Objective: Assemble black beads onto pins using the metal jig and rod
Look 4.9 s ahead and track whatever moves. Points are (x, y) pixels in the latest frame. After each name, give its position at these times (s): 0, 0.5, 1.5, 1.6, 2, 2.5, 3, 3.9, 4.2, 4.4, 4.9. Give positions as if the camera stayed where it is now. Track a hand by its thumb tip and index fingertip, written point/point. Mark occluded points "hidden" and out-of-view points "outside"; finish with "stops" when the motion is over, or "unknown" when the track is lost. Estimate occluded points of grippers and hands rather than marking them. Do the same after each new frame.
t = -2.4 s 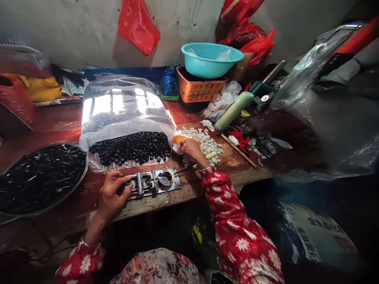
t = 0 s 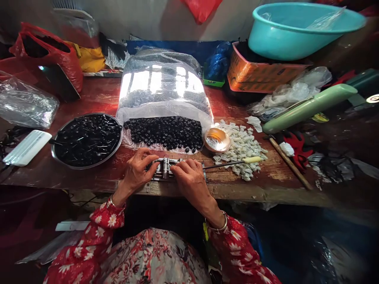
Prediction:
metal lever rod with yellow handle: (234, 163) (234, 163) (234, 163) (234, 163) (229, 167) (218, 206) (214, 206) (198, 209) (205, 208) (208, 207) (216, 204)
left hand: (157, 162)/(158, 159) (167, 161)/(166, 163) (156, 168)/(157, 165) (159, 169)/(161, 167) (164, 168)/(165, 164) (162, 170)/(162, 163) (158, 173)/(160, 159) (160, 174)/(159, 158) (153, 170)/(158, 161) (155, 171)/(159, 163) (156, 171)/(158, 169)
right hand: (175, 170)/(170, 171) (173, 173)/(169, 173) (196, 168)/(191, 165) (207, 166)/(203, 161) (236, 165)/(237, 162) (227, 216)/(235, 236) (219, 221)/(215, 235) (199, 227)/(191, 242) (209, 224)/(203, 239) (213, 221)/(209, 238) (226, 215)/(219, 227)

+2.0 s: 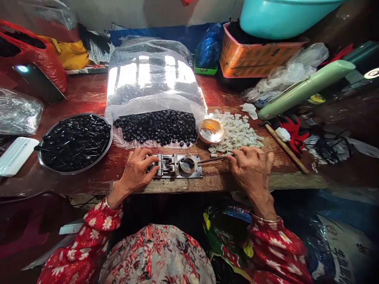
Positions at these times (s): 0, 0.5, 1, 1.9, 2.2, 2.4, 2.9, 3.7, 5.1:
metal lever rod with yellow handle: (224, 159) (214, 198) (210, 200) (194, 204) (201, 202) (204, 200) (212, 196) (204, 201) hidden
left hand: (157, 165)/(158, 161) (155, 167)/(155, 160) (152, 171)/(153, 156) (154, 172)/(152, 156) (147, 169)/(151, 159) (149, 170)/(152, 161) (150, 169)/(152, 167) (150, 169)/(149, 165) (152, 177)/(149, 154)
right hand: (231, 156)/(232, 152) (223, 208)/(232, 225) (216, 213)/(212, 227) (195, 221)/(189, 235) (205, 217)/(201, 231) (210, 214)/(207, 230) (222, 207)/(217, 218) (212, 215)/(205, 226) unknown

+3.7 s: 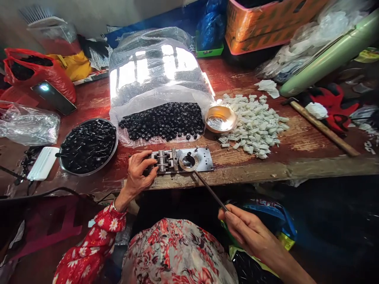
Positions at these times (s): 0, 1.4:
left hand: (156, 166)/(155, 162) (159, 173)/(153, 151)

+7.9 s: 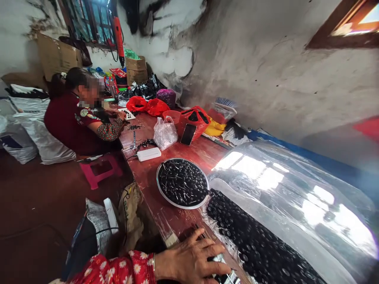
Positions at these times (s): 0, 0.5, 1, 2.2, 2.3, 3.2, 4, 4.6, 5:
black pin with beads: hidden hidden hidden (232, 270) (231, 255) (174, 166) hidden hidden hidden
left hand: outside/(229, 270) (218, 274)/(235, 268) (224, 280)/outside (226, 271)/(235, 273) (224, 259)/(234, 257) (188, 184)/(191, 184) (194, 186)/(193, 183) (250, 261)/(253, 262) (248, 259)/(250, 262)
right hand: (202, 277)/(218, 272) outside outside unknown

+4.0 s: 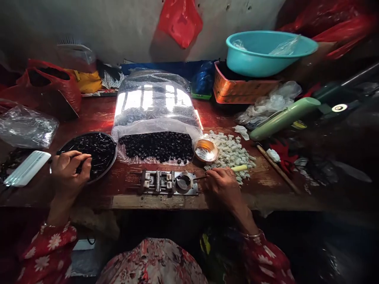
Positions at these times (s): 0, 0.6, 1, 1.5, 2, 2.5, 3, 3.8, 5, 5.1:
left hand: (91, 159)/(91, 157) (160, 161)/(161, 159) (159, 161)/(162, 160) (152, 169)/(152, 169) (149, 179)/(148, 180) (151, 181)/(150, 182) (152, 184)/(151, 188) (149, 185)/(151, 185) (138, 162)/(140, 162) (141, 160)/(142, 158)
right hand: (209, 176)/(205, 173) (180, 161)/(179, 162) (180, 163)/(179, 162) (178, 182)/(175, 180) (169, 184)/(166, 185) (169, 186)/(166, 186) (168, 186)/(166, 185) (168, 185)/(166, 187) (184, 162)/(181, 160) (183, 163)/(181, 161)

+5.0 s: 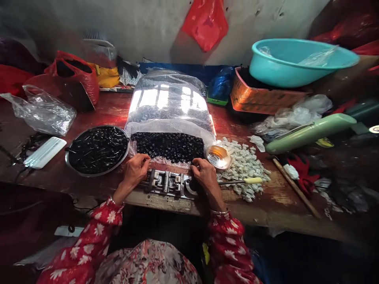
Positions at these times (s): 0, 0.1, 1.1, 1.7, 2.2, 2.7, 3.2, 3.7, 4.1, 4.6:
left hand: (148, 159)/(150, 160) (151, 157)/(152, 155) (159, 175)/(161, 173) (159, 175)/(161, 173) (158, 174)/(160, 173) (157, 174)/(158, 172) (157, 174)/(158, 171) (159, 174)/(161, 169) (167, 186)/(171, 186) (164, 192)/(168, 191)
right hand: (194, 165)/(191, 162) (194, 166)/(191, 164) (174, 177)/(174, 177) (175, 177)/(175, 178) (175, 176)/(174, 177) (215, 157)/(215, 158) (216, 157)/(215, 159) (210, 163)/(206, 166) (180, 190)/(177, 195) (177, 193)/(174, 197)

